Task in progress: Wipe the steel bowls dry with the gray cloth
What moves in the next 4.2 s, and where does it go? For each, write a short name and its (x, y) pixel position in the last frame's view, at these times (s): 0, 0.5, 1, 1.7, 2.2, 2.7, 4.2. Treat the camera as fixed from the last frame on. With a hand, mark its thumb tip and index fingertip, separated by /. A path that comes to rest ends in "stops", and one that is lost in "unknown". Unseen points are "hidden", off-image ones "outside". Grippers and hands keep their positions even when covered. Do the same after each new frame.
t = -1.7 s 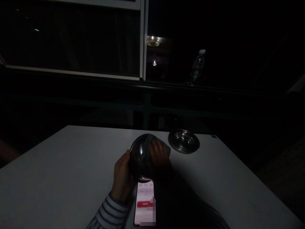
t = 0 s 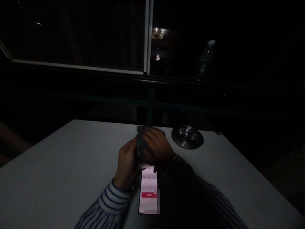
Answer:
steel bowl: (145, 149) (148, 148) (147, 145) (147, 145) (148, 142) (147, 147) (143, 144)
gray cloth: (143, 143) (144, 143) (158, 139) (143, 151) (158, 161) (145, 149) (152, 154)
left hand: (139, 139)/(142, 143) (141, 140)/(144, 146) (137, 141)/(140, 148) (135, 140)/(137, 141) (130, 139)/(136, 133) (133, 143)/(137, 142) (127, 139)/(131, 135)
right hand: (143, 151)/(141, 137) (144, 152)/(141, 137) (160, 134)/(154, 129) (138, 166)/(132, 158) (152, 171)/(147, 161) (145, 158)/(143, 141) (143, 163)/(144, 149)

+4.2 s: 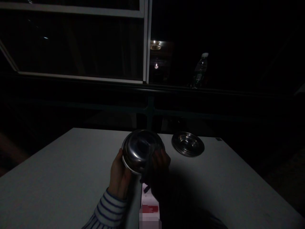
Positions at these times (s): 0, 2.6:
gray cloth: (152, 162) (155, 152)
right hand: (143, 172)/(144, 158) (145, 167)/(146, 149)

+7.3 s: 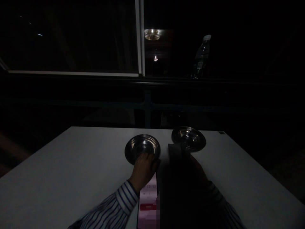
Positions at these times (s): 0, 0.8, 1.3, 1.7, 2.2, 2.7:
gray cloth: (178, 158) (152, 155) (161, 163) (168, 153) (148, 164) (147, 170)
left hand: (159, 161)/(159, 159) (145, 147)/(150, 148) (143, 150)/(142, 145) (168, 168)/(161, 147) (147, 152)/(151, 152) (133, 153)/(129, 141)
right hand: (178, 154)/(174, 147) (155, 170)/(153, 157) (180, 142)/(176, 142) (165, 129)/(161, 127) (154, 165)/(149, 160) (172, 155)/(170, 142)

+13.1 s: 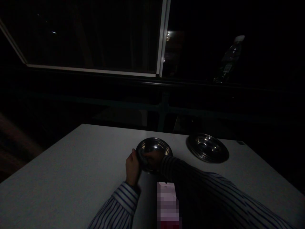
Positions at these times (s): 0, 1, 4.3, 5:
gray cloth: (148, 160) (141, 145) (148, 148) (145, 153)
left hand: (135, 149)/(141, 158) (136, 149)/(140, 157) (136, 153)/(142, 161) (137, 156)/(141, 158)
right hand: (143, 159)/(139, 157) (140, 149)/(137, 147) (147, 152)/(144, 151) (145, 156)/(141, 153)

